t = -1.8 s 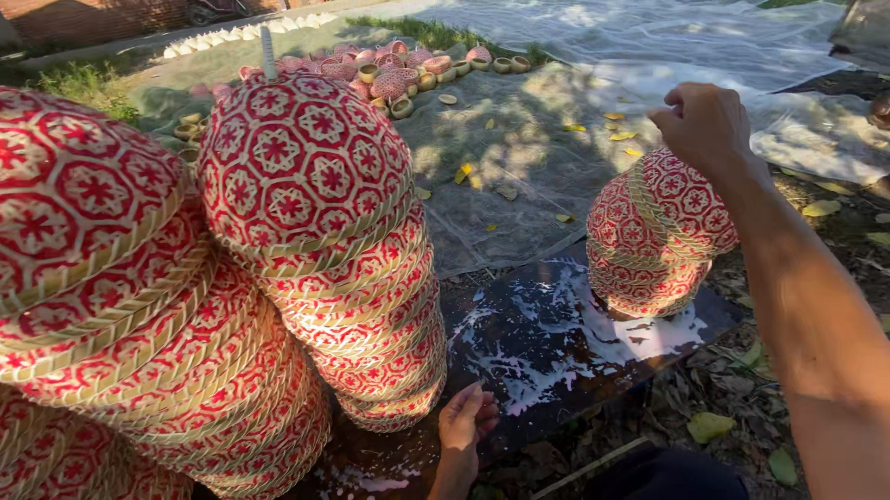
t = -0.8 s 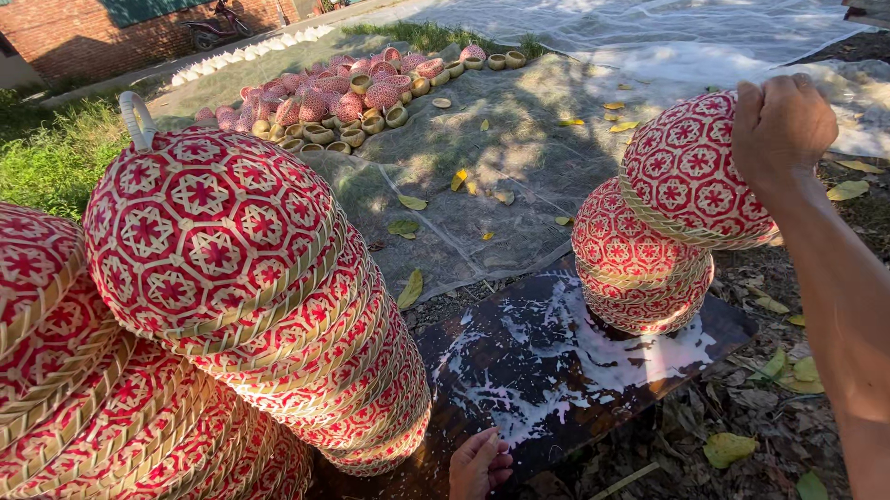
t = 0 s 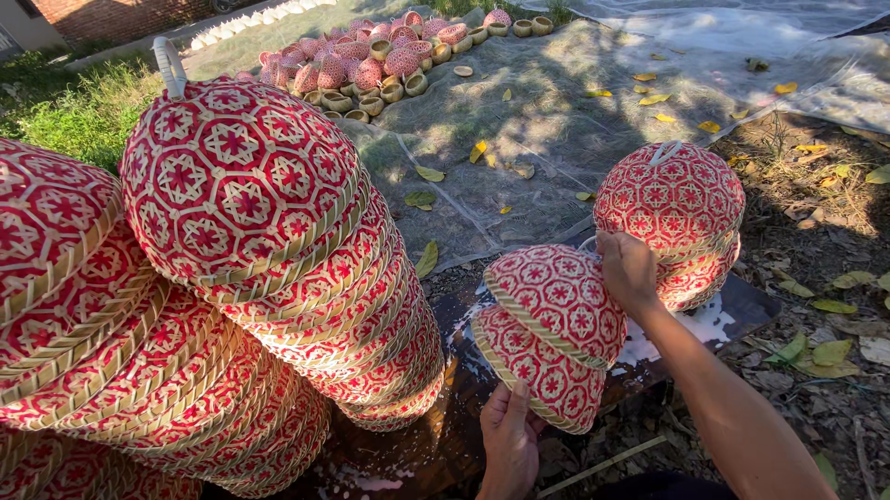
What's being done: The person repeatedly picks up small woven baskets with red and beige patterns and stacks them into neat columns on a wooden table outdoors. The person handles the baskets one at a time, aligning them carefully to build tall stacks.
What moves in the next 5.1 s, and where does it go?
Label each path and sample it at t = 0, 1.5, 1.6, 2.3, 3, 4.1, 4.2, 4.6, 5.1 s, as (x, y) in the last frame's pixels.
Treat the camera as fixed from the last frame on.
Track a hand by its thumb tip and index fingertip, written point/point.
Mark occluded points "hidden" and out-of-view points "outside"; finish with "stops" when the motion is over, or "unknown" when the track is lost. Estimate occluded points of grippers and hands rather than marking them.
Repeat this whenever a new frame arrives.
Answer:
red and beige woven dome basket with loop handle: (559, 300) (553, 345) stops
red and beige woven dome basket with loop handle: (535, 372) (532, 401) (533, 388) (530, 306) (528, 335) (508, 395) (500, 390) (509, 399) (503, 396)
left hand: (515, 383)/(531, 371) (442, 389)/(460, 377) (441, 383)/(458, 370) (438, 366)/(456, 333) (474, 386)/(456, 335) (452, 395)/(439, 349) (446, 404)/(435, 352) (456, 410)/(450, 360) (449, 415)/(442, 362)
right hand: (607, 231)/(607, 245) (561, 320)/(557, 295) (575, 304)/(578, 284) (528, 406)/(508, 365) (524, 382)/(500, 333) (524, 335)/(519, 306) (514, 373)/(504, 353) (491, 416)/(479, 373) (483, 422)/(472, 373)

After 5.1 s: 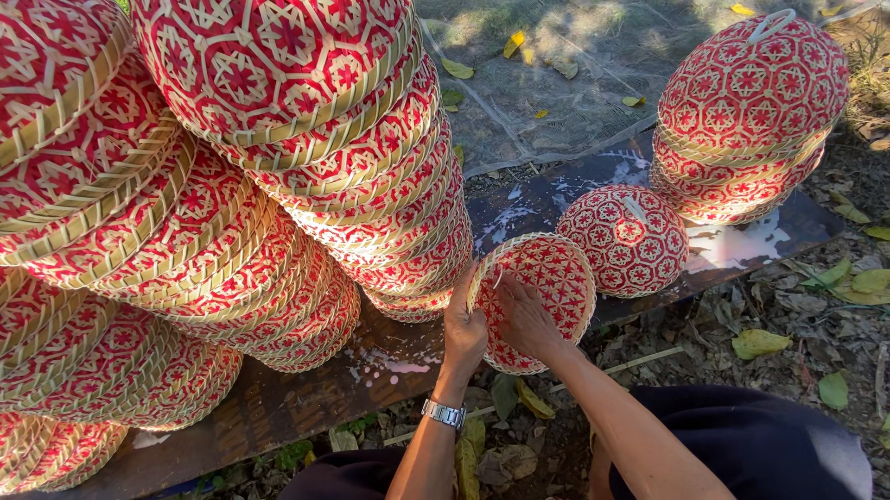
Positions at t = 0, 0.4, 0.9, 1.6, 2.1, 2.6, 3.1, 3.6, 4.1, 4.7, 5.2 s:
red and beige woven dome basket with loop handle: (623, 242) (623, 242) (623, 242) (623, 242) (623, 242) (623, 242) (623, 242) (623, 242) (623, 242) (623, 242) (643, 232)
red and beige woven dome basket with loop handle: (533, 301) (537, 303) (534, 297) (539, 302) (556, 240) (627, 200) outside outside outside outside outside
left hand: (479, 314)/(475, 264) (483, 314)/(483, 263) (478, 310)/(476, 261) (485, 313)/(484, 264) (504, 267)/(479, 226) (569, 293)/(503, 202) (536, 169)/(364, 62) outside (243, 3)/outside (500, 274)/(498, 238) (549, 309)/(538, 289)
right hand: (507, 325)/(500, 278) (510, 324)/(505, 276) (510, 330)/(498, 283) (513, 322)/(509, 278) (545, 327)/(540, 299) (771, 187)/(730, 145) outside outside outside (618, 202)/(636, 168) (631, 195)/(641, 194)

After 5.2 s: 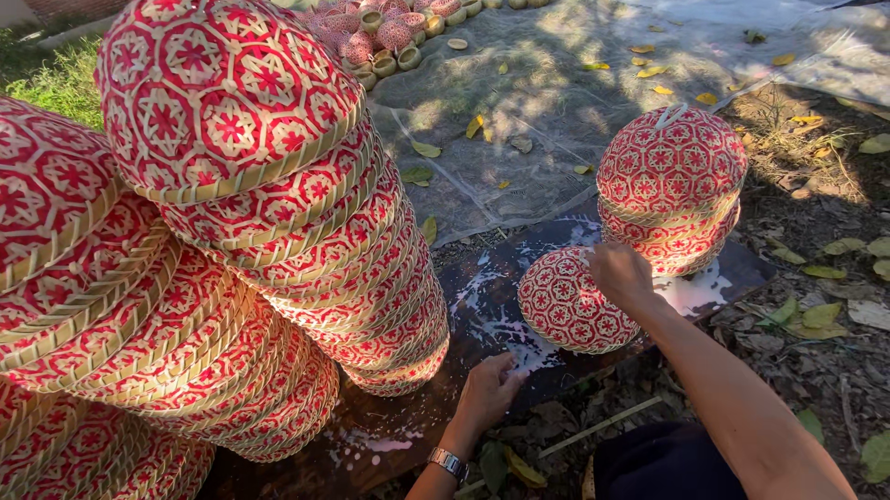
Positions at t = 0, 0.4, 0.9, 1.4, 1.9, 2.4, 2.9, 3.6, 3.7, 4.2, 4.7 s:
red and beige woven dome basket with loop handle: (577, 299) (543, 307) (540, 293) (541, 241) (520, 270) (533, 278) (533, 277) (513, 280) (514, 281) (538, 303) (553, 304)
left hand: (524, 369)/(512, 350) (476, 321)/(499, 308) (466, 317)/(489, 299) (472, 295)/(476, 281) (482, 318)/(466, 281) (488, 326)/(467, 267) (489, 327)/(463, 270) (476, 333)/(458, 297) (477, 332)/(459, 298) (481, 316)/(447, 281) (479, 306)/(473, 260)
right hand: (586, 256)/(595, 254) (569, 260)/(581, 264) (600, 239)/(581, 255) (527, 316)/(530, 290) (524, 330)/(515, 288) (536, 326)/(514, 279) (533, 317)/(515, 268) (527, 302)/(518, 264) (529, 300)/(520, 263) (591, 249)/(590, 218) (547, 293)/(521, 275)

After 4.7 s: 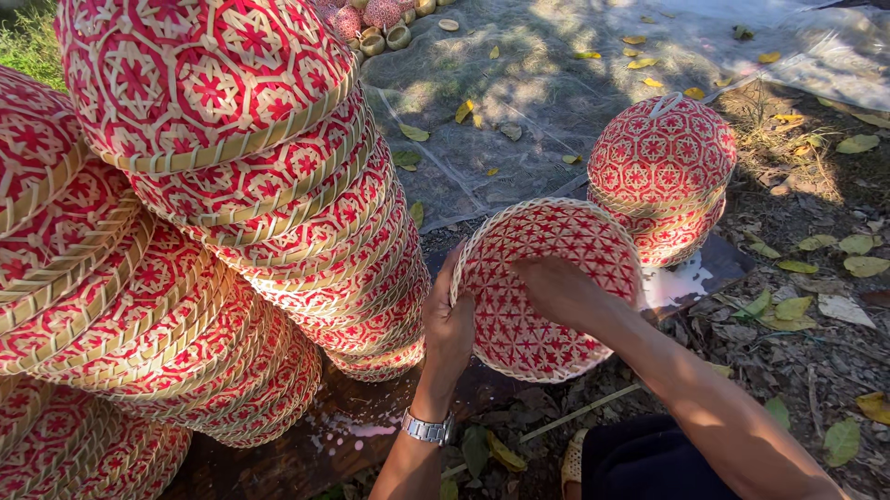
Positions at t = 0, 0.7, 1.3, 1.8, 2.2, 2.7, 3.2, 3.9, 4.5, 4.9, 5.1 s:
red and beige woven dome basket with loop handle: (547, 289) (522, 266) (532, 268) (505, 256) (495, 241) (488, 245) (516, 230) stops
red and beige woven dome basket with loop handle: (662, 156) (662, 156) (662, 156) (662, 156) (662, 156) (662, 156) (653, 164) (634, 168) (693, 83) (650, 167) (664, 165)
red and beige woven dome basket with loop handle: hidden hidden hidden hidden hidden hidden hidden (617, 244) (564, 210) (526, 248) (524, 257)
left hand: (467, 292)/(462, 245) (462, 273)/(443, 235) (514, 327)/(478, 293) (512, 339)/(451, 302) (497, 324)/(451, 301) (490, 328)/(451, 300) (514, 359)/(486, 319) (573, 241)/(584, 223) (536, 243)/(551, 228) (459, 270)/(468, 253) (455, 281)/(468, 262)
right hand: (535, 280)/(510, 261) (547, 352)/(521, 307) (592, 253)/(569, 246) (531, 279)/(535, 253) (496, 252)/(507, 252) (489, 247)/(506, 241) (661, 109)/(683, 104) (722, 77)/(711, 76) (812, 4)/(794, 8) (688, 95)/(699, 88) (597, 180)/(584, 156)

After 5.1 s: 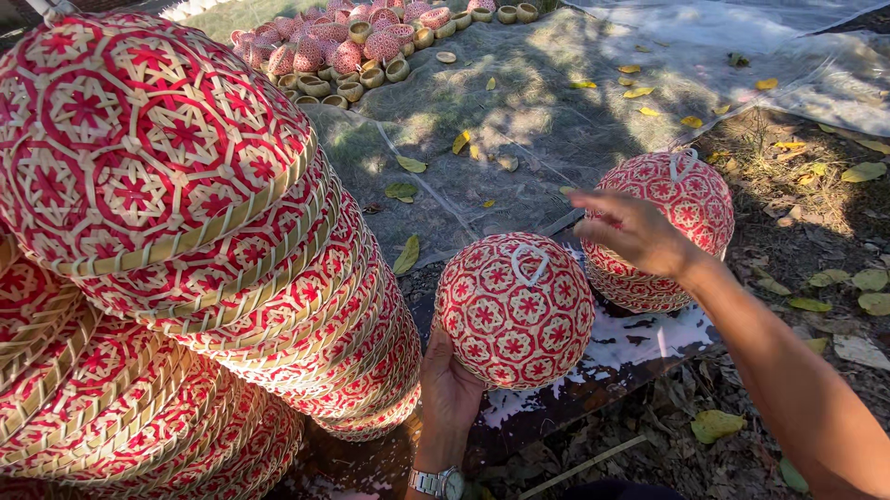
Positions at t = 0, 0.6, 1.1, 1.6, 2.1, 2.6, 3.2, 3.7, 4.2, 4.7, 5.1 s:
red and beige woven dome basket with loop handle: (665, 211) (665, 211) (665, 211) (665, 211) (665, 211) (665, 211) (650, 215) (650, 196) (597, 254) (568, 271) (615, 249)
red and beige woven dome basket with loop handle: (515, 310) (546, 359) (595, 358) (600, 364) (514, 316) (468, 329) (509, 332) stops
left hand: (442, 335)/(455, 314) (445, 341)/(465, 323) (477, 357)/(483, 336) (456, 342)/(478, 330) (465, 364)/(443, 349) (480, 362)/(433, 342) (475, 377)/(428, 359) (473, 371)/(433, 344) (514, 286)/(538, 269) (469, 294)/(495, 275) (467, 282)/(468, 267)
right hand: (587, 232)/(576, 203) (540, 312)/(536, 286) (541, 258)/(547, 253) (523, 243)/(535, 251) (498, 237)/(507, 242) (471, 266)/(479, 266) (634, 175)/(659, 167) (698, 137)/(699, 143) (648, 178)/(650, 174) (706, 224)/(663, 218) (646, 277)/(642, 237)

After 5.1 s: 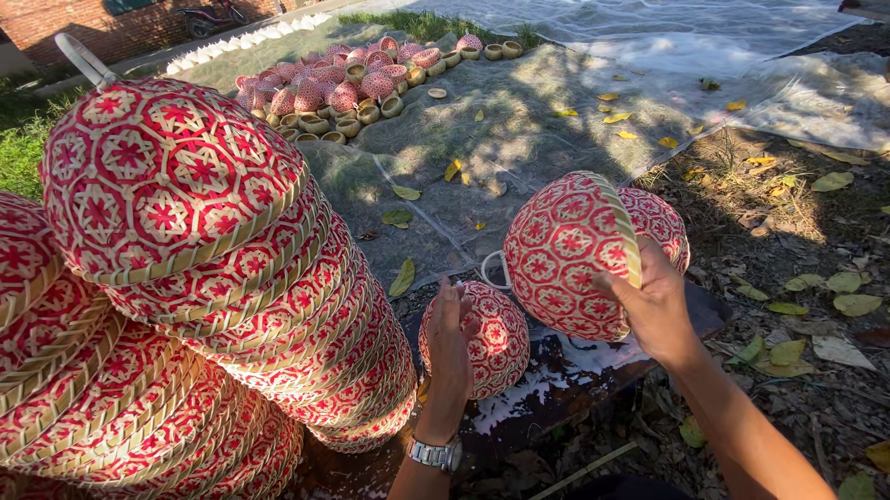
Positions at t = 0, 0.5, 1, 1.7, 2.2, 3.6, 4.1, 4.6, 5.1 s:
red and beige woven dome basket with loop handle: (573, 256) (531, 288) (561, 314) (547, 303) (510, 272) (467, 325) stops
red and beige woven dome basket with loop handle: (656, 229) (656, 229) (656, 229) (656, 229) (656, 229) (656, 229) (656, 229) (606, 214) (596, 264)
left hand: (448, 293)/(452, 282) (464, 309)/(457, 281) (487, 341)/(471, 289) (482, 331)/(462, 283) (456, 304)/(431, 270) (463, 364)/(416, 344) (471, 380)/(424, 354) (515, 379)/(491, 342) (556, 318)/(570, 297)
right hand: (601, 279)/(598, 245) (507, 384)/(508, 327) (519, 351)/(522, 307) (533, 330)/(523, 288) (534, 356)/(520, 325) (519, 293)/(511, 303) (589, 234)/(603, 208) (660, 183)/(675, 189) (702, 208)/(702, 222)

